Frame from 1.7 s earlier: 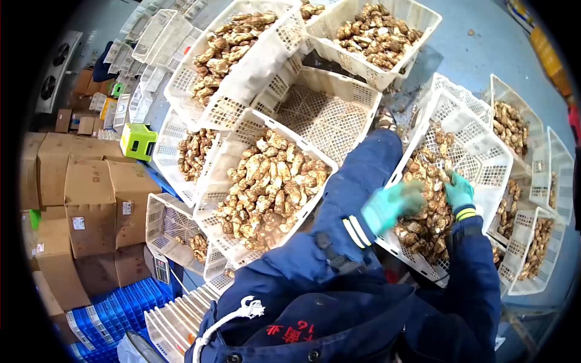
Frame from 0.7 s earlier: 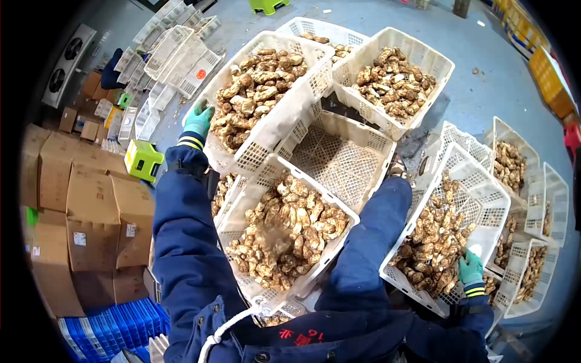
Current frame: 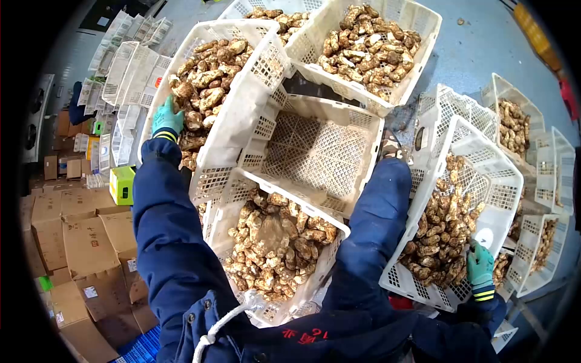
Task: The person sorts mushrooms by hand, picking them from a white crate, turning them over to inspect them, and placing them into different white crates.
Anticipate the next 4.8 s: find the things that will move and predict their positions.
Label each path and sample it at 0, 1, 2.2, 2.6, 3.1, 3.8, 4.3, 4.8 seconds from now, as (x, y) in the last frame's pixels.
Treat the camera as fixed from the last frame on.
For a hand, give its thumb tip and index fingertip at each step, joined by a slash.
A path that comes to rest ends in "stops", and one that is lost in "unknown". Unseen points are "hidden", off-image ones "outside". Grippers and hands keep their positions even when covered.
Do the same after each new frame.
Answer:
thick brown mushroom: hidden (469, 324) (491, 343) (505, 326) hidden hidden hidden hidden
left hand: (180, 113)/(171, 97) (431, 345)/(434, 357) (450, 359)/(469, 349) (449, 331)/(459, 315) (438, 324)/(447, 307) (421, 318)/(429, 300) (434, 314)/(441, 300) (431, 300)/(442, 289)
right hand: (471, 254)/(474, 243) (424, 349)/(437, 346) (478, 350)/(488, 345) (510, 332)/(512, 323) (513, 348)/(516, 342) unknown

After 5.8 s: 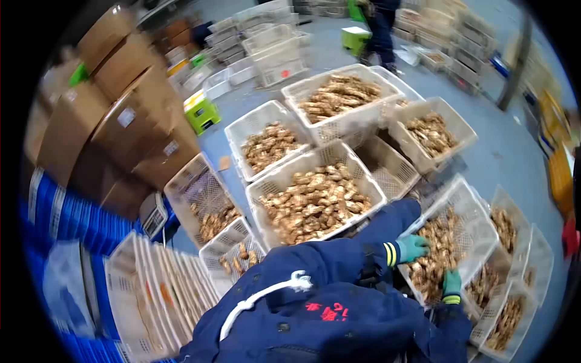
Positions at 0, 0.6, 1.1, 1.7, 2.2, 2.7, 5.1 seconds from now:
left hand: (428, 252)/(430, 247) (430, 249)/(434, 248) (433, 258)/(438, 242) (420, 263)/(436, 254) (430, 265)/(433, 241) (439, 258)/(439, 270) (405, 112)/(402, 91)
right hand: (445, 272)/(446, 271) (443, 263)/(439, 258) (441, 272)/(439, 268) (438, 262)/(431, 258) (437, 255)/(435, 249) (447, 267)/(447, 261) (448, 276)/(447, 269)

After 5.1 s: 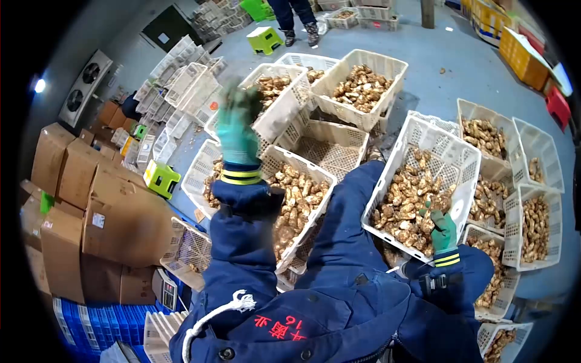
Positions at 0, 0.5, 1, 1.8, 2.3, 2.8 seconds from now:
large round-capped mushroom: (437, 209) (415, 216) (393, 217) (386, 211) (421, 207) (408, 204)
left hand: (257, 104)/(248, 85) (395, 232)/(404, 226) (399, 231)/(389, 217) (386, 229)/(383, 220) (404, 214)/(417, 223) (385, 190)/(398, 189)
right hand: (437, 224)/(432, 218) (422, 224)/(418, 216) (403, 223)/(401, 214) (397, 218)/(395, 211) (424, 217)/(417, 193) (403, 222)/(418, 194)

